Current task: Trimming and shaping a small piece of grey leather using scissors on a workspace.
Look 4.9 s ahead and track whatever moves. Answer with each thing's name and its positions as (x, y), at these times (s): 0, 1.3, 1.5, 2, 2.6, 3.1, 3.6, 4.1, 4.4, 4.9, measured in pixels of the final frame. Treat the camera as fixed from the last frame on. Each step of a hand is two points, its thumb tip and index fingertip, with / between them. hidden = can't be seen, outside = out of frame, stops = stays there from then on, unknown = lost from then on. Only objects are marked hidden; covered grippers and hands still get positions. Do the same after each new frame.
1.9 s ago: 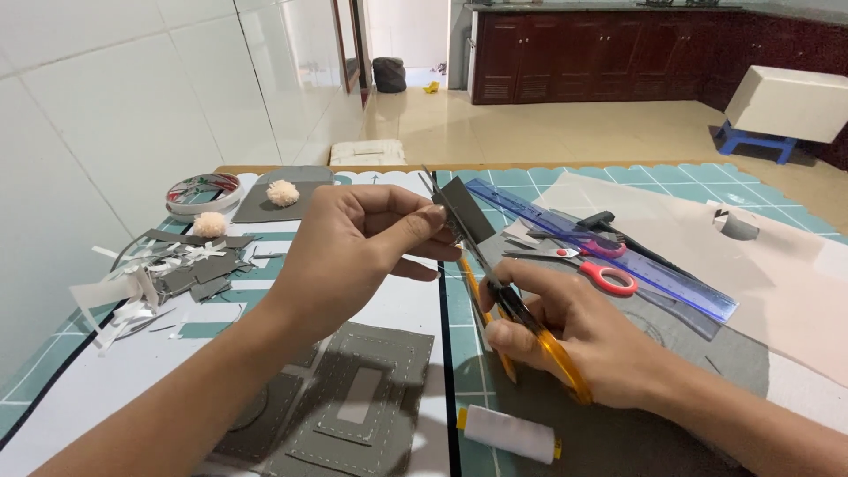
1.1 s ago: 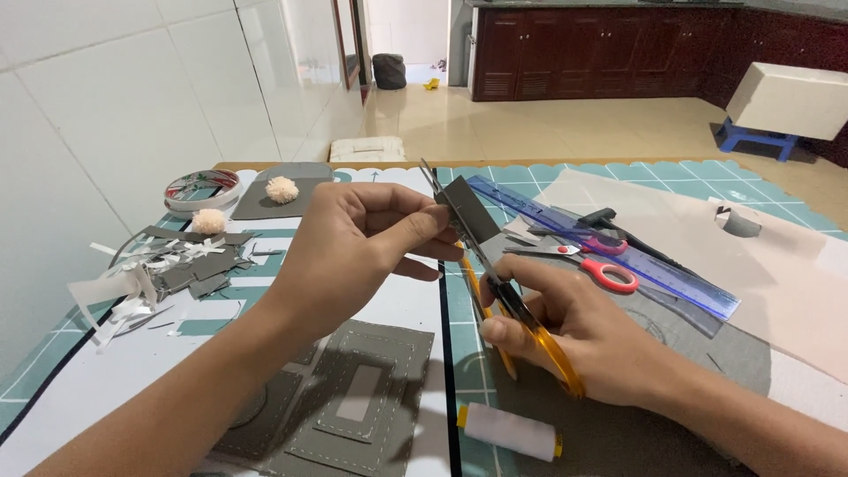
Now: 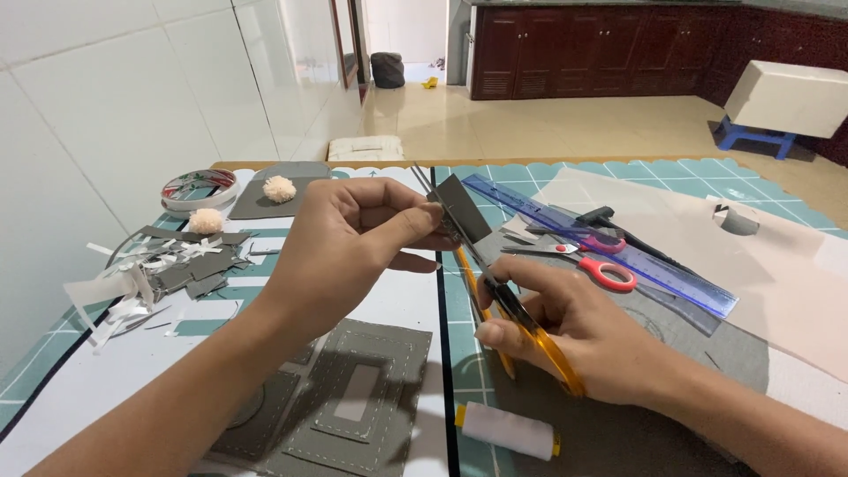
orange-handled scissors: (497, 290) (505, 291) (503, 291) (501, 291) (502, 291) (502, 292) (501, 291) (511, 281) (509, 283) (509, 292)
rectangular grey leather piece: (460, 209) (464, 210) (468, 215) (466, 214) (467, 215) (468, 220) (468, 219) (479, 205) (470, 202) (473, 208)
left hand: (441, 210)/(440, 227) (444, 209)/(454, 228) (449, 212)/(457, 233) (446, 215)/(454, 231) (448, 217)/(450, 234) (447, 222)/(449, 239) (448, 219)/(450, 236) (446, 206)/(458, 215) (456, 222)/(455, 238) (460, 229)/(461, 246)
right hand: (477, 325)/(487, 324) (483, 321)/(487, 320) (480, 322)/(488, 321) (477, 320)/(489, 322) (481, 324)/(483, 319) (478, 325)/(486, 322) (479, 324)/(484, 322) (492, 303)/(482, 306) (488, 306)/(477, 312) (487, 315)/(476, 319)

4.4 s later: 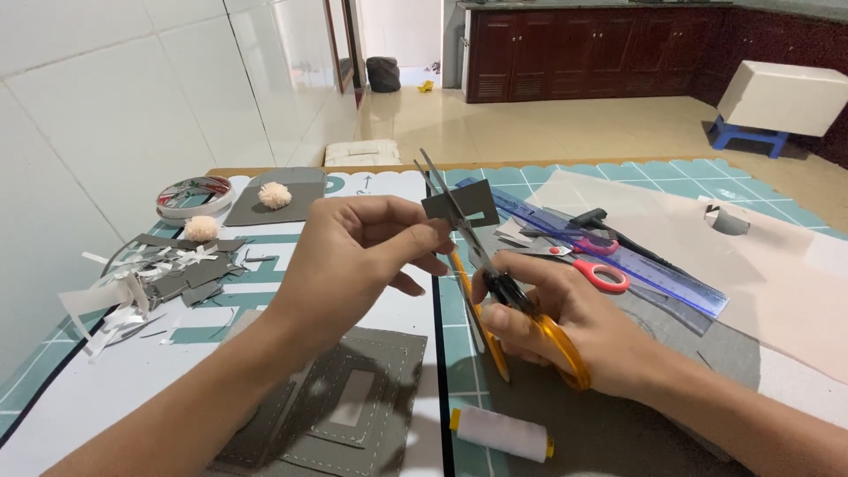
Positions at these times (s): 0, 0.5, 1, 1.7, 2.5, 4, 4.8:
rectangular grey leather piece: (461, 207) (464, 213) (463, 216) (468, 223) (468, 226) (470, 221) (466, 209)
right hand: (480, 310)/(471, 315) (479, 319)/(469, 322) (478, 319)/(482, 325) (476, 322)/(475, 317) (469, 325)/(472, 316) (480, 329)/(468, 322) (469, 324)/(470, 315)

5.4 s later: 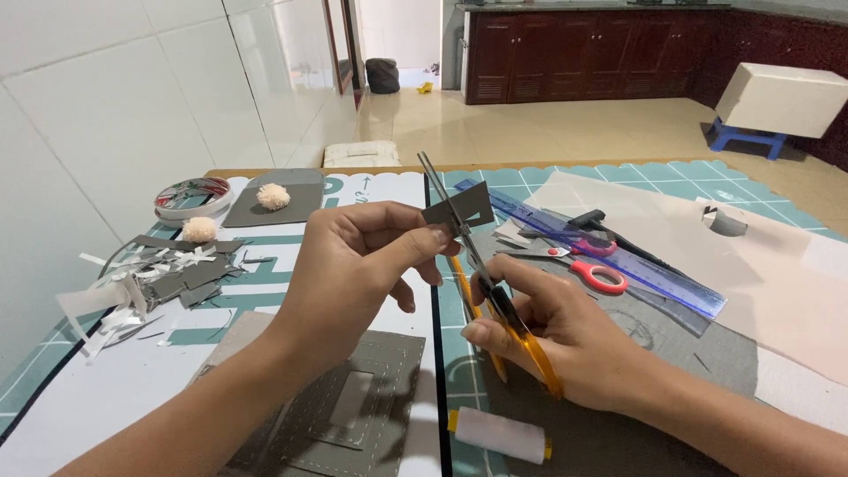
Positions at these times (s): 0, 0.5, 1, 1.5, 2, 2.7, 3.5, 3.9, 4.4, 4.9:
rectangular grey leather piece: (460, 208) (451, 200) (454, 218) (453, 237) (450, 243) (461, 222) (448, 213) (452, 210) (450, 220) (450, 223)
left hand: (447, 235)/(447, 251) (431, 221)/(432, 217) (432, 219)/(401, 198) (429, 232)/(366, 195) (424, 245)/(360, 201) (427, 218)/(393, 183) (432, 226)/(439, 215) (419, 219)/(384, 190) (419, 228)/(353, 190) (425, 221)/(358, 191)
right hand: (466, 329)/(472, 316) (468, 326)/(466, 318) (471, 320)/(469, 316) (480, 320)/(473, 325) (475, 335)/(480, 332) (483, 310)/(479, 317) (468, 313)/(469, 311) (473, 313)/(468, 314) (477, 322)/(471, 324) (479, 323)/(478, 329)

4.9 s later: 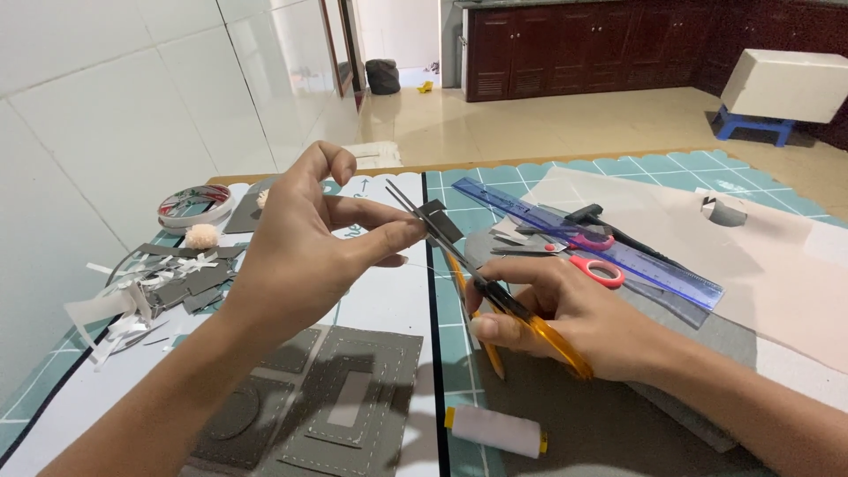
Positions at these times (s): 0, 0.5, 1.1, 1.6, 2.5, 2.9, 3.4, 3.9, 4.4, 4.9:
orange-handled scissors: (490, 290) (490, 291) (487, 290) (485, 288) (499, 261) (526, 239) (532, 237) (524, 241) (494, 291) (493, 290)
rectangular grey leather piece: (439, 223) (438, 221) (436, 221) (436, 222) (429, 314) stops
tiny grey leather cut-out: hidden hidden hidden hidden (446, 247) (459, 266) (467, 282) (464, 263) (436, 205) (446, 221)
left hand: (415, 222)/(349, 194) (400, 217)/(351, 195) (405, 212)/(349, 196) (408, 213)/(348, 197) (439, 255)/(428, 224) (451, 275)/(439, 248) (458, 271)/(464, 259) (460, 267)/(467, 276) (431, 220)/(435, 231) (444, 238)/(447, 249)
right hand: (472, 321)/(474, 326) (468, 323)/(467, 323) (467, 322)/(469, 324) (465, 324)/(472, 326) (464, 296)/(467, 278) (486, 273)/(493, 250) (487, 276)/(494, 244) (485, 278)/(483, 263) (464, 329)/(484, 318) (464, 328)/(491, 319)

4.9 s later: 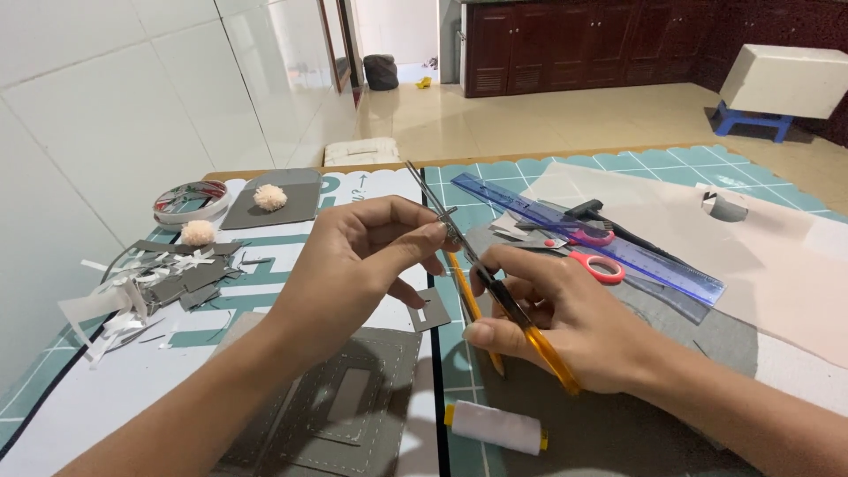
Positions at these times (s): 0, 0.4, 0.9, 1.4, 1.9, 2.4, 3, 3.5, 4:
tiny grey leather cut-out: (447, 216) (451, 219) (452, 220) (455, 221) (448, 234) (460, 220) (457, 220) (459, 225) (448, 238)
left hand: (444, 234)/(447, 245) (447, 238)/(453, 243) (447, 239)/(453, 244) (446, 241)/(451, 246) (433, 249)/(444, 255) (444, 240)/(458, 246) (444, 237)/(456, 236) (448, 238)/(457, 240) (433, 250)/(447, 253)
right hand: (465, 325)/(492, 315) (465, 322)/(482, 314) (460, 323)/(481, 312) (465, 316)/(488, 322) (458, 329)/(489, 328) (462, 312)/(474, 310) (461, 316)/(475, 313) (462, 315)/(477, 314) (462, 329)/(482, 326)

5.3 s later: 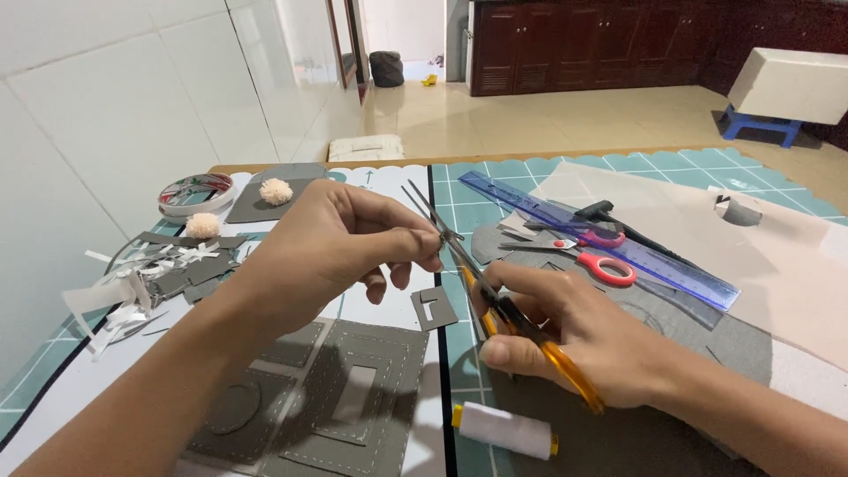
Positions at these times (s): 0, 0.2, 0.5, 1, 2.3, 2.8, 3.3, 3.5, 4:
orange-handled scissors: (498, 303) (500, 300) (496, 307) (493, 309) (493, 313) (489, 312) (505, 301) (509, 289) (502, 292)
tiny grey leather cut-out: (448, 237) (446, 240) (443, 250) (435, 260) (433, 264) (432, 263) (461, 236) (473, 221) (464, 228)
left hand: (433, 243)/(445, 252) (432, 247)/(444, 256) (430, 260)/(439, 271) (422, 269)/(429, 283) (425, 265)/(427, 283) (423, 265)/(427, 279) (452, 242)/(460, 252) (461, 237)/(469, 242) (448, 235)/(462, 236)
right hand: (478, 346)/(493, 338) (483, 340)/(487, 334) (476, 345)/(486, 339) (469, 354)/(502, 344) (467, 361)/(501, 351) (469, 360)/(488, 352) (477, 338)/(482, 328) (481, 318)/(483, 320) (470, 321)/(487, 324)

